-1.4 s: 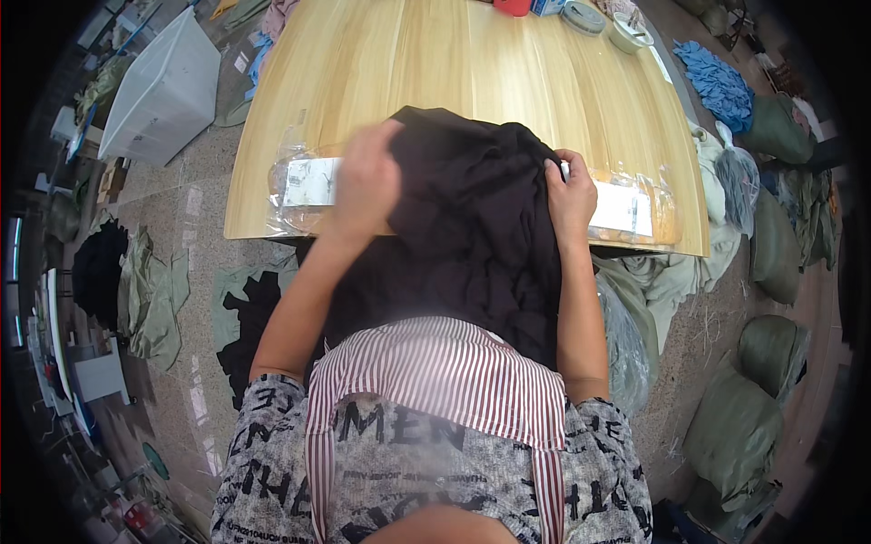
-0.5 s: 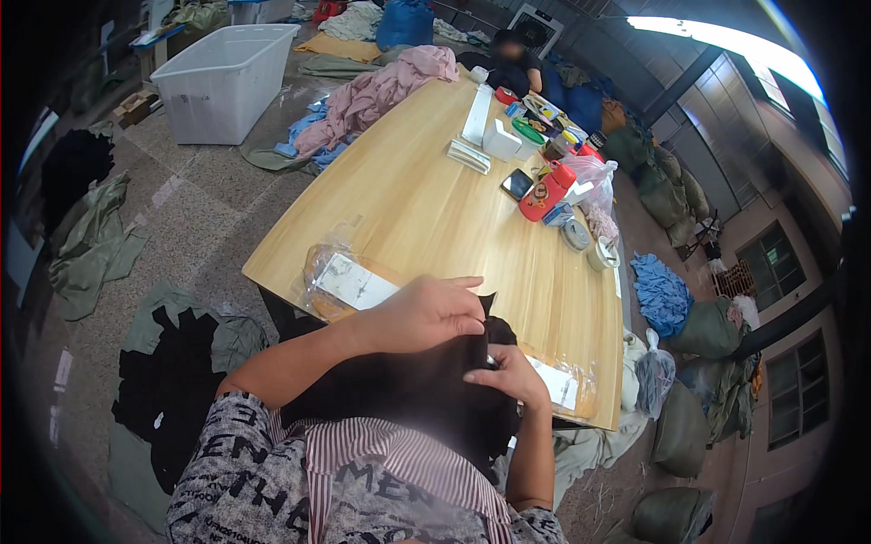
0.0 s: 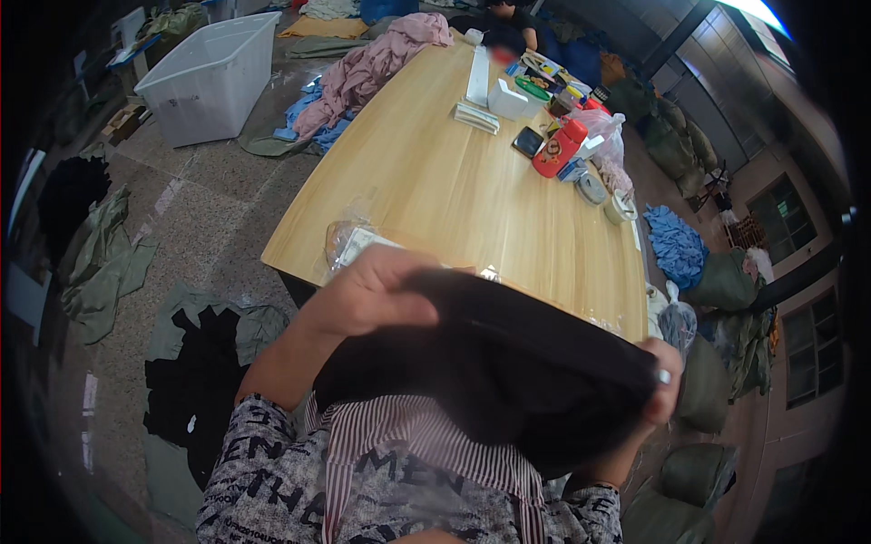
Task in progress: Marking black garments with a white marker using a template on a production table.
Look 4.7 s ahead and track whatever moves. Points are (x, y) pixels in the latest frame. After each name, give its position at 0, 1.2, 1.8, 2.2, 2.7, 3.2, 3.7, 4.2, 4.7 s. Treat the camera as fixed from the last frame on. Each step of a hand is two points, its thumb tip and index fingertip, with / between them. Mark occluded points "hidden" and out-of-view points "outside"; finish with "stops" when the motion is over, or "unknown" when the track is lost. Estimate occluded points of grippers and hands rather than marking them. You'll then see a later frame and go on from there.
white marker: (663, 377) (485, 298) (478, 295) (468, 288) (438, 275) (433, 249) (469, 286) (517, 336) (528, 337)
black garment: (504, 367) (431, 351) (432, 342) (415, 343) (394, 333) (395, 316) (422, 346) (450, 357) (460, 358)
left hand: (434, 322)/(460, 281) (437, 295)/(443, 278) (450, 324)/(465, 305) (452, 330)/(466, 307) (449, 338)/(463, 315) (449, 324)/(464, 301) (460, 285)/(457, 278) (484, 329)/(505, 316) (470, 335)/(478, 333)
right hand: (655, 407)/(628, 377) (475, 294)/(486, 299) (477, 279)/(470, 289) (461, 286)/(462, 287) (433, 277)/(434, 271) (421, 250)/(432, 259) (475, 317)/(458, 320) (502, 338)/(497, 336) (515, 342)/(513, 338)

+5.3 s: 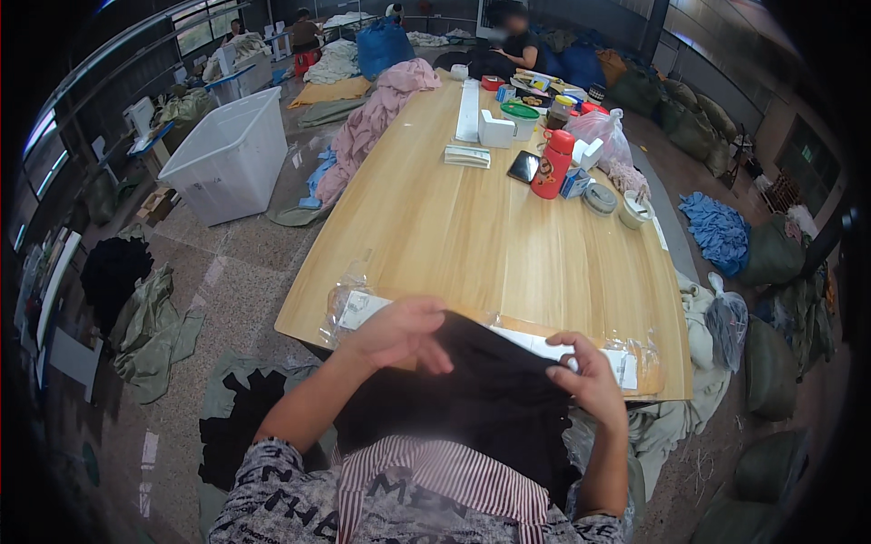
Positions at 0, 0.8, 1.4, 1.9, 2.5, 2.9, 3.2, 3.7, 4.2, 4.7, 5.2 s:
white marker: (572, 364) (473, 347) (484, 346) (481, 345) (484, 338) (480, 343) (481, 348) (472, 336) (473, 327) (429, 315) (523, 295)
black garment: (470, 388) (461, 279) (461, 283) (460, 279) (462, 278) (462, 280) (460, 282) (459, 280) (456, 280) (455, 274) (499, 244)
left hand: (437, 317)/(445, 319) (371, 300)/(374, 299) (373, 318)/(376, 315) (371, 318)/(373, 315) (478, 381)/(463, 355) (449, 371)/(451, 347) (459, 380)/(458, 346) (464, 378)/(465, 346) (464, 376)/(465, 345) (466, 365)/(468, 339) (445, 250)/(449, 233)
right hand: (550, 371)/(551, 357) (477, 344)/(465, 338) (487, 347)/(474, 339) (484, 344)/(473, 338) (480, 340)/(471, 331) (478, 346)/(473, 342) (481, 349)/(474, 345) (465, 334)/(466, 332) (458, 327)/(467, 329) (428, 315)/(433, 314) (537, 287)/(524, 293)

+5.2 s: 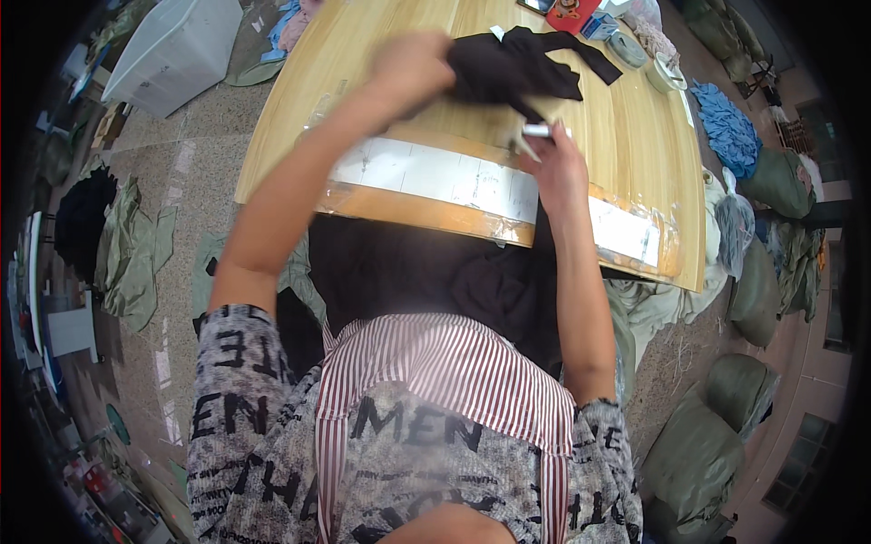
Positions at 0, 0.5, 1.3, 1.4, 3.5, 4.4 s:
white marker: (539, 131) (474, 189) (668, 140) (659, 142) (568, 216) (500, 182)
black garment: (510, 68) (236, 307) hidden hidden hidden hidden
black garment: hidden hidden (506, 209) (502, 207) (429, 258) (439, 250)
left hand: (439, 73)/(443, 53) (254, 332)/(253, 329) (413, 167)/(431, 146) (422, 148)/(437, 132) (342, 194)/(351, 182) (411, 181)/(415, 170)
right hand: (557, 124)/(540, 128) (457, 197)/(442, 196) (651, 131)/(630, 117) (643, 132)/(625, 122) (546, 206)/(546, 213) (494, 183)/(499, 177)

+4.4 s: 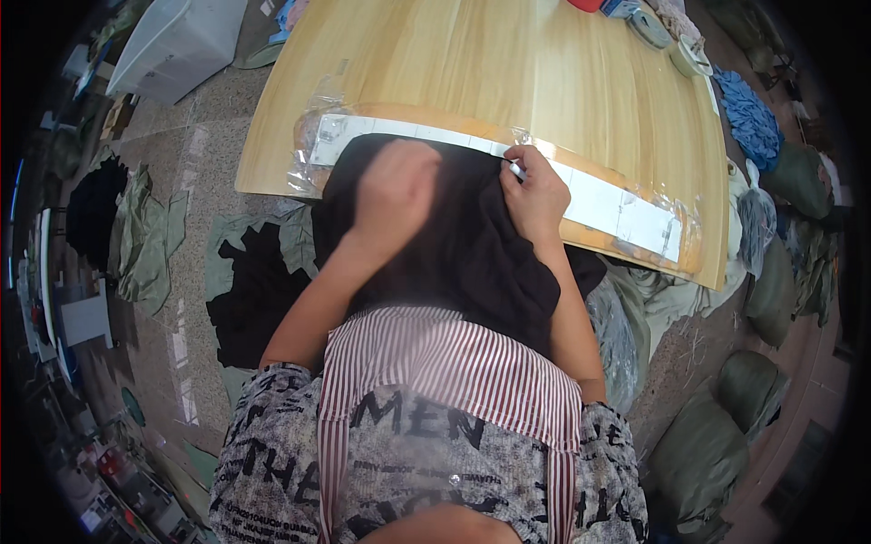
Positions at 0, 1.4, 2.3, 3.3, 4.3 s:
white marker: (516, 169) (471, 134) (488, 204) (569, 263) (508, 170)
black garment: (449, 238) (421, 229) (433, 237) (507, 302) (493, 103)
left hand: (421, 166)/(424, 154) (472, 208)/(487, 186) (442, 149)/(443, 142) (353, 240)/(367, 241) (352, 136)/(359, 132)
right hand: (509, 169)/(515, 163) (456, 136)/(460, 137) (473, 201)/(461, 202) (560, 254)/(561, 231) (514, 169)/(500, 165)

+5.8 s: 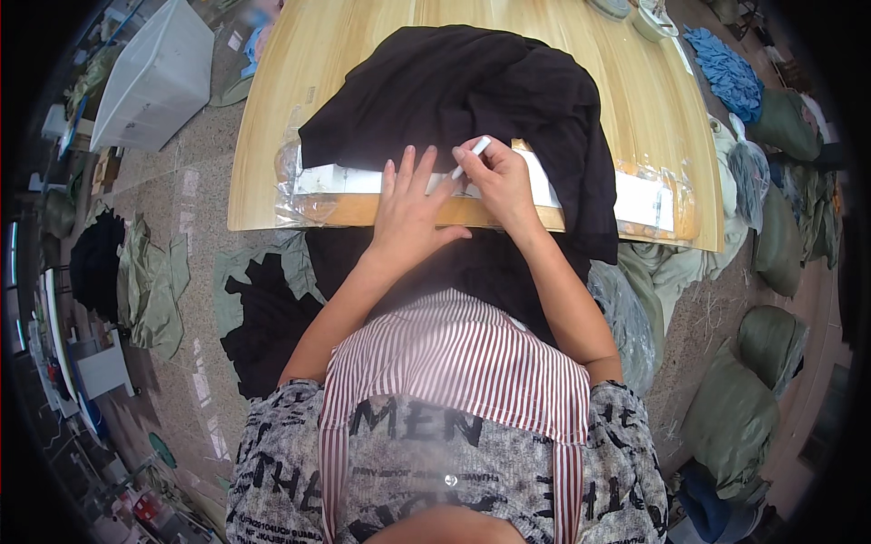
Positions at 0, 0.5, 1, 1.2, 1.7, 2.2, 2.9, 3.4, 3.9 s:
white marker: (471, 156) (464, 160) (417, 152) (407, 155) (505, 137) (478, 148) (694, 128) (679, 124) (565, 124)
black garment: (470, 99) (462, 100) (454, 100) (452, 96) (471, 84) (229, 290) hidden hidden hidden
black garment: hidden hidden hidden hidden hidden hidden (531, 234) (552, 199) (511, 220)
left hand: (462, 234)/(455, 172) (464, 234)/(455, 171) (469, 229)/(455, 174) (464, 229)/(455, 177) (399, 87)/(412, 83) (290, 348)/(296, 348) (364, 215)/(370, 214) (486, 231)/(488, 212) (496, 216)/(484, 216)
right hand: (456, 152)/(455, 157) (451, 162)/(454, 158) (406, 158)/(407, 153) (399, 162)/(400, 153) (502, 120)/(494, 135) (451, 160)/(441, 159) (660, 103)/(655, 99) (649, 101)/(650, 105) (560, 128)/(563, 125)

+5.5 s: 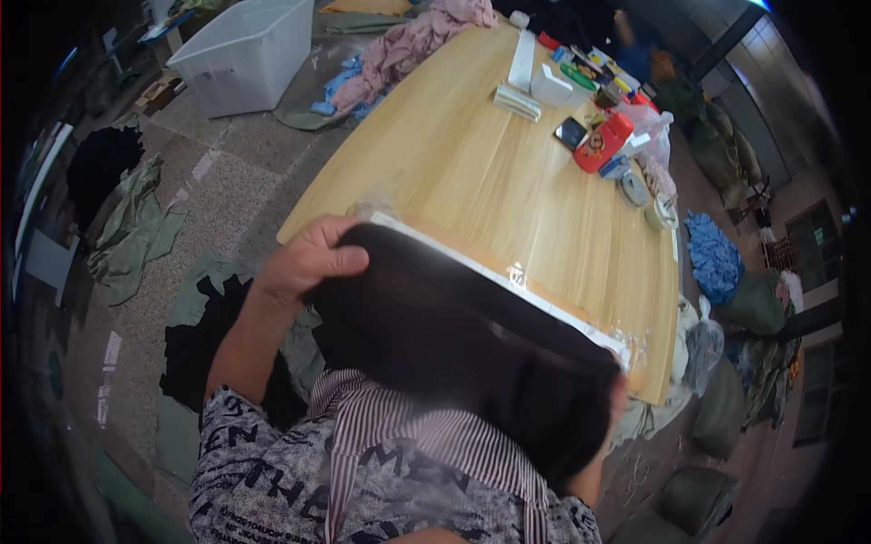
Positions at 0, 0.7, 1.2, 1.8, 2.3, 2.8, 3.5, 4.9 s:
white marker: (622, 370) (534, 321) (514, 314) (519, 297) (486, 282) (457, 266) (515, 281) (616, 294)
black garment: (470, 340) (432, 328) (450, 345) (445, 339) (433, 335) (426, 331) (437, 336) (504, 339)
left hand: (365, 256)/(387, 244) (390, 240)/(393, 241) (458, 312)/(468, 299) (460, 322)/(476, 306) (464, 322)/(481, 305) (468, 326)/(480, 307) (450, 287)/(458, 277) (524, 275)/(532, 265)
right hand: (610, 371)/(600, 354) (522, 313)/(527, 311) (510, 312)/(509, 303) (518, 281)/(515, 281) (479, 281)/(480, 280) (450, 270)/(449, 265) (514, 268)/(501, 273) (602, 298)/(608, 288)

